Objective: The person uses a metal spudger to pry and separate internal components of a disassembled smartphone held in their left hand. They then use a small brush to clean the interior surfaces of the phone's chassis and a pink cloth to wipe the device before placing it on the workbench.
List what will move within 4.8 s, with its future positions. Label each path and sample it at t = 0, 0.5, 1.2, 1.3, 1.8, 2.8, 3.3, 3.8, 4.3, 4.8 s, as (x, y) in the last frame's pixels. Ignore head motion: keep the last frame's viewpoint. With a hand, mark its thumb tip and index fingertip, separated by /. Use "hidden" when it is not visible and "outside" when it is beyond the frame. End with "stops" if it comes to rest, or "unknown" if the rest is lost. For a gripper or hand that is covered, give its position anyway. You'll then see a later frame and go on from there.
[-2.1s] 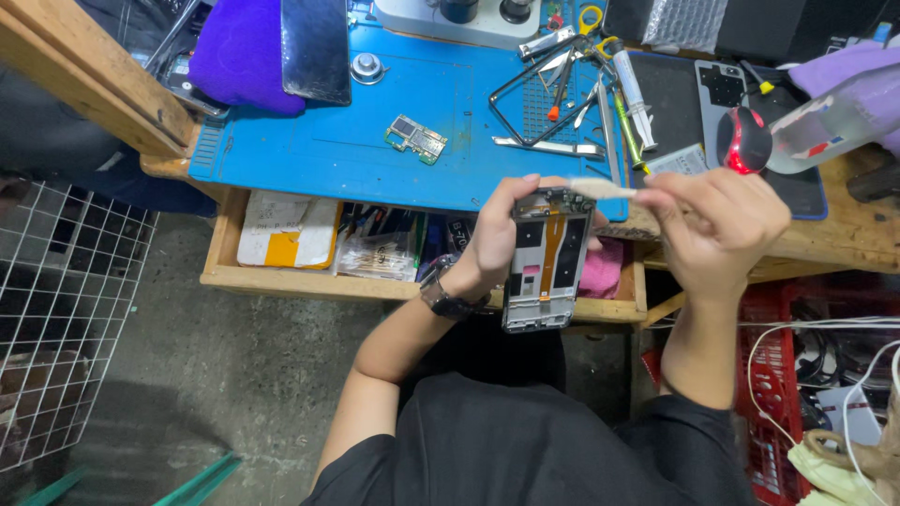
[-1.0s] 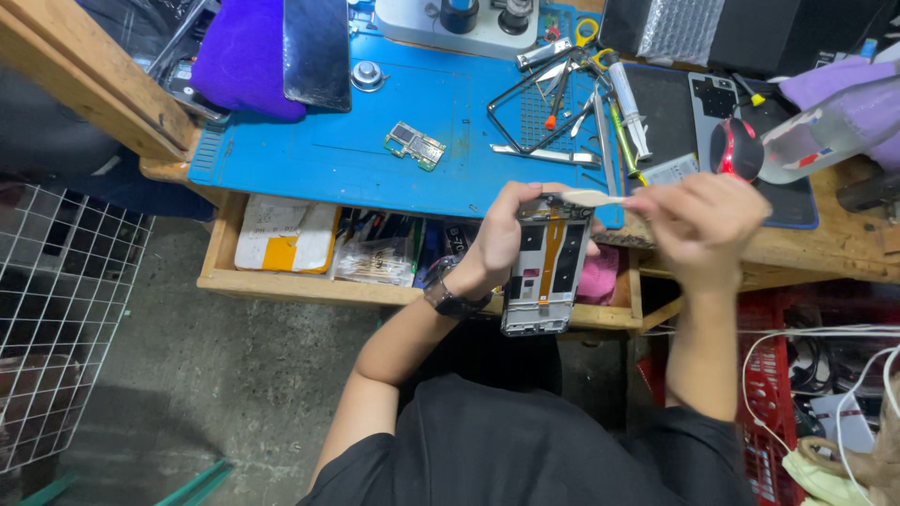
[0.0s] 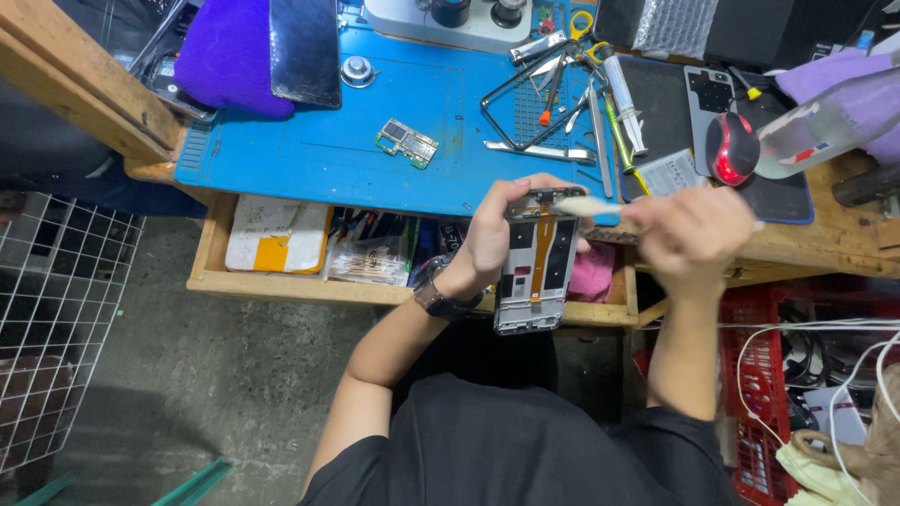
disassembled smartphone chassis: (537, 261) (473, 224) (493, 236) (508, 243) (520, 261) (529, 262) (521, 236) (521, 238) (531, 211) (538, 216)
white toothbrush: (640, 214) (601, 272) (829, 251) (825, 224) (632, 270) (613, 272) (647, 249) (644, 245) (599, 247) (610, 222)
pink cloth: (592, 273) (558, 264) (660, 261) (673, 246) (563, 242) (576, 246) (581, 231) (577, 232) (549, 234) (554, 236)
left hand: (524, 178)/(582, 195) (435, 149)/(496, 158) (467, 156)/(518, 172) (490, 164)/(538, 181) (520, 167)/(557, 195) (535, 168)/(558, 190) (526, 156)/(552, 188) (522, 159)/(548, 187) (528, 161)/(551, 159) (534, 154)/(559, 151)
right hand: (625, 197)/(637, 208) (584, 265)/(585, 245) (732, 236)/(740, 245) (730, 192)/(744, 208) (565, 188)/(580, 186) (570, 189)/(601, 187) (570, 179)/(612, 181) (583, 179)/(614, 194) (560, 178)/(582, 194) (593, 160)/(622, 183)

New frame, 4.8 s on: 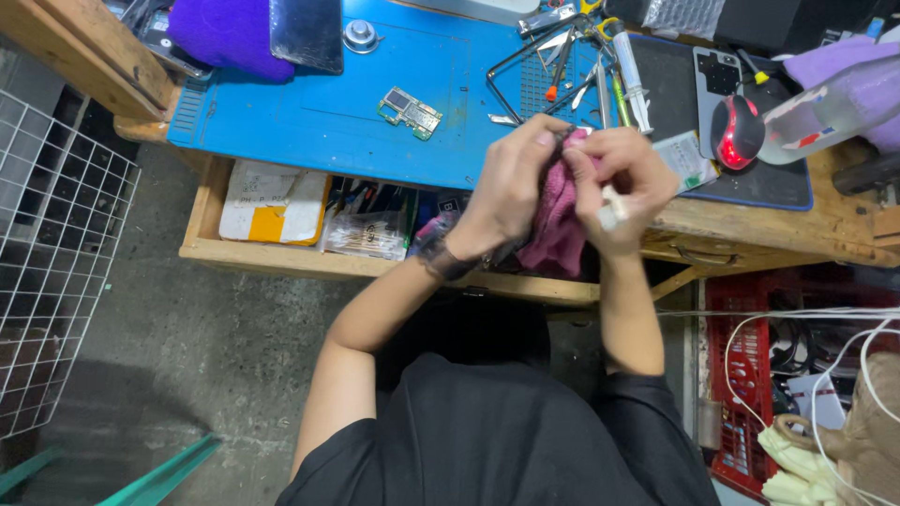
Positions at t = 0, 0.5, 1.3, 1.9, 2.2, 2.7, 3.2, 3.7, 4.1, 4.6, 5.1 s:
disassembled smartphone chassis: (540, 197) (532, 127) (589, 187) (588, 196) (591, 187) (591, 173) (601, 177) (592, 160) (603, 160) stops
white toothbrush: (612, 205) (630, 204) (725, 108) (676, 211) (723, 155) (644, 172) (700, 120) (723, 104) (669, 134) (677, 143) (721, 196)
pink cloth: (558, 214) (540, 254) (553, 253) stops
left hand: (539, 132)/(564, 131) (507, 163)/(548, 88) (584, 223)/(624, 146) (577, 251)/(624, 146) (573, 243)/(626, 140) (564, 220)/(623, 126) (581, 207)/(636, 132) (554, 186)/(622, 120) (570, 190)/(630, 123) (572, 187)/(624, 125) (570, 183)/(619, 111)
right hand: (597, 141)/(627, 165) (582, 221)/(595, 214) (738, 88)/(737, 107) (675, 156)/(693, 150) (730, 125)/(717, 133) (692, 129)/(699, 137) (749, 109)/(782, 120) (716, 94)/(750, 101) (684, 91)/(718, 91) (692, 111)/(724, 116) (709, 101)/(732, 92)

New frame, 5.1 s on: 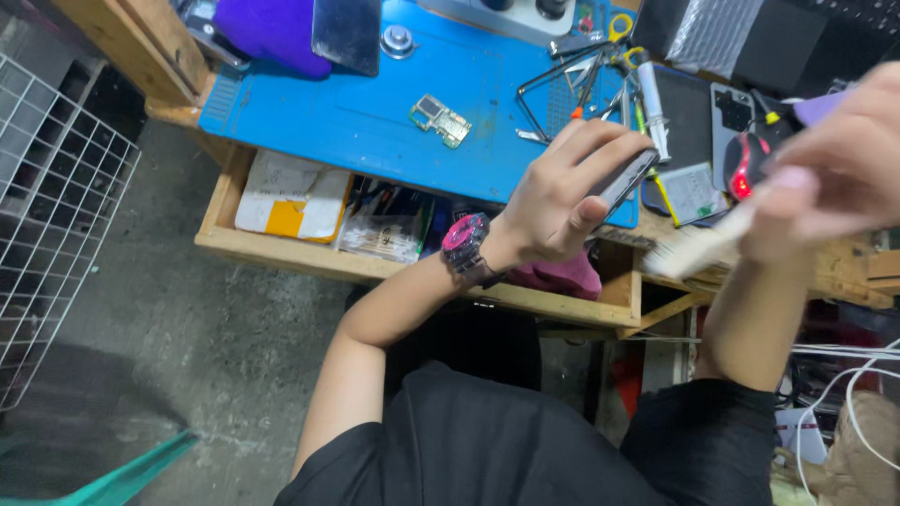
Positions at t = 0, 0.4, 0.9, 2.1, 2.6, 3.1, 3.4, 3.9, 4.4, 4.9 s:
disassembled smartphone chassis: (624, 181) (617, 187) (613, 177) (614, 175) (599, 171) (610, 188) (602, 172) (601, 181) (561, 199) (495, 201)
white toothbrush: (731, 229) (782, 178) (727, 158) (767, 99) (738, 99) (753, 98) (700, 111) (727, 109) (696, 56) (601, 198)
left hand: (594, 205)/(641, 139) (588, 191)/(639, 142) (581, 183)/(634, 134) (586, 173)/(635, 133) (568, 172)/(622, 127) (578, 193)/(627, 141) (571, 187)/(619, 138) (570, 193)/(619, 140) (593, 190)/(608, 133) (472, 222)/(472, 198)
right hand: (727, 138)/(748, 131) (777, 128)/(790, 124) (724, 124)/(752, 129) (796, 70)/(808, 76) (738, 64)/(769, 80) (757, 80)/(776, 84) (704, 78)/(735, 83) (730, 60)/(751, 76) (716, 40)/(679, 80) (617, 193)/(616, 164)

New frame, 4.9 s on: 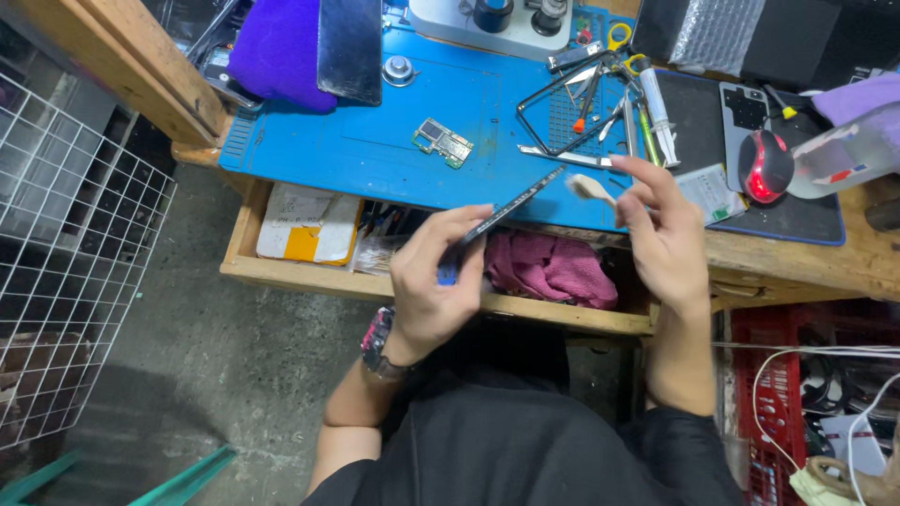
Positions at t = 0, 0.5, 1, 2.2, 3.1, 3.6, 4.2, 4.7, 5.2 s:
disassembled smartphone chassis: (502, 216) (530, 222) (536, 214) (528, 205) (551, 188) (555, 201) (555, 208) (579, 241) (593, 232)
white toothbrush: (615, 204) (589, 194) (556, 280) (578, 200) (566, 257) (632, 207) (732, 160) (657, 224) (663, 272)
left hand: (481, 238)/(479, 215) (505, 265)/(506, 249) (502, 272)/(511, 249) (517, 240)/(511, 212) (521, 234)/(524, 197) (522, 247)/(531, 218) (523, 237)/(524, 218) (553, 276)/(548, 256) (545, 276)/(541, 264)
right hand: (631, 198)/(628, 169) (596, 252)/(574, 201) (573, 263)/(557, 230) (579, 249)/(563, 204) (578, 238)/(566, 191) (602, 229)/(595, 176) (735, 159)/(725, 160) (628, 216)/(654, 226) (632, 252)/(655, 261)

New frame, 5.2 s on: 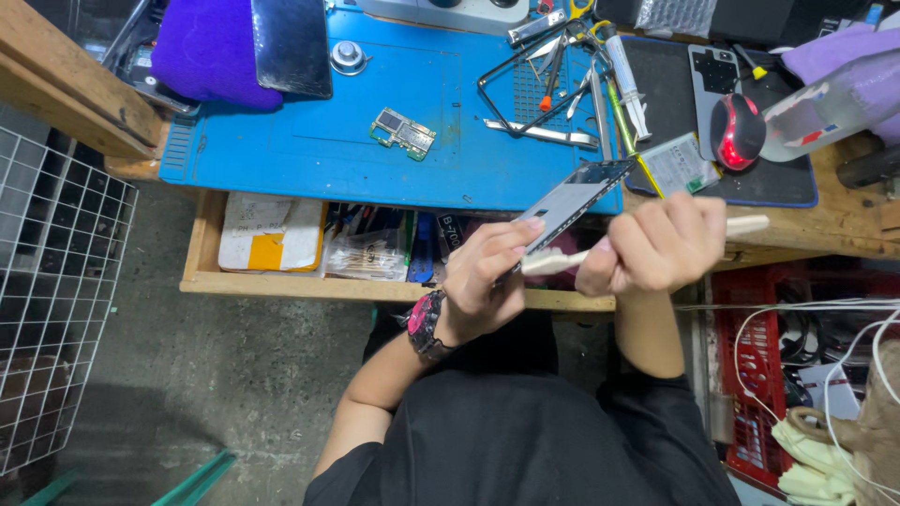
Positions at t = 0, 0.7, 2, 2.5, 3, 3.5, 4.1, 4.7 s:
disassembled smartphone chassis: (567, 211) (558, 203) (530, 205) (511, 209) (506, 220) stops
white toothbrush: (640, 245) (707, 187) (614, 200) (572, 205) (568, 220) (577, 210) (582, 194) (748, 180)
left hand: (522, 259)/(516, 250) (516, 245)/(501, 237) (492, 225)/(467, 213) (486, 224)/(466, 216) (494, 245)/(465, 224) (523, 271)/(450, 217) (520, 270)/(451, 223) (518, 270)/(451, 224)
right hand: (608, 228)/(632, 235) (726, 179)/(712, 186) (601, 218)/(611, 186) (575, 215)/(574, 181) (567, 215)/(551, 178) (573, 213)/(546, 176) (577, 195)/(546, 163) (683, 209)/(720, 159)

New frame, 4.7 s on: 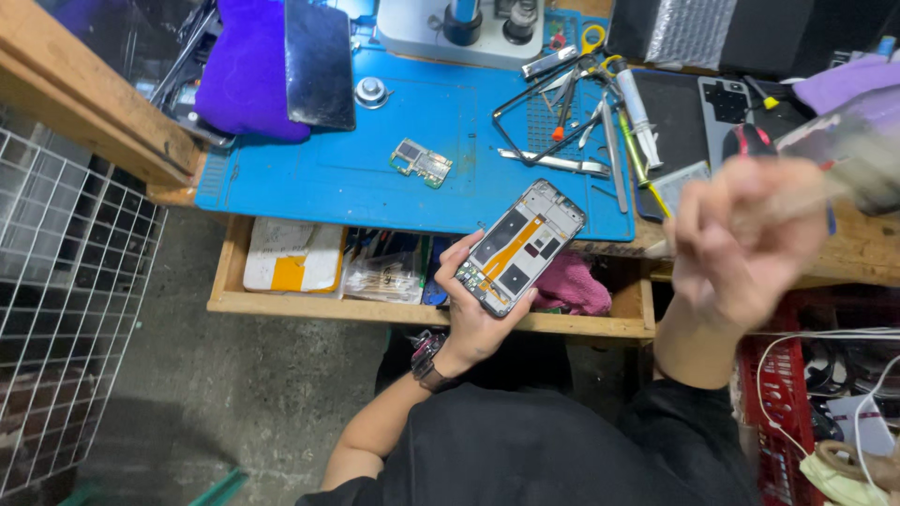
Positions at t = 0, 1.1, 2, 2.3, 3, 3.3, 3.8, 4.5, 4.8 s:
white toothbrush: (759, 211) (685, 418) (702, 335) (692, 250) (619, 234) (600, 257) (610, 232) (606, 202) (628, 208)
right hand: (696, 238)/(731, 190) (704, 498)/outside (735, 430)/(760, 440) (657, 239)/(659, 260) (619, 244)/(601, 205) (601, 257)/(571, 217) (602, 236)/(572, 199) (591, 196)/(565, 175) (603, 206)/(575, 185)

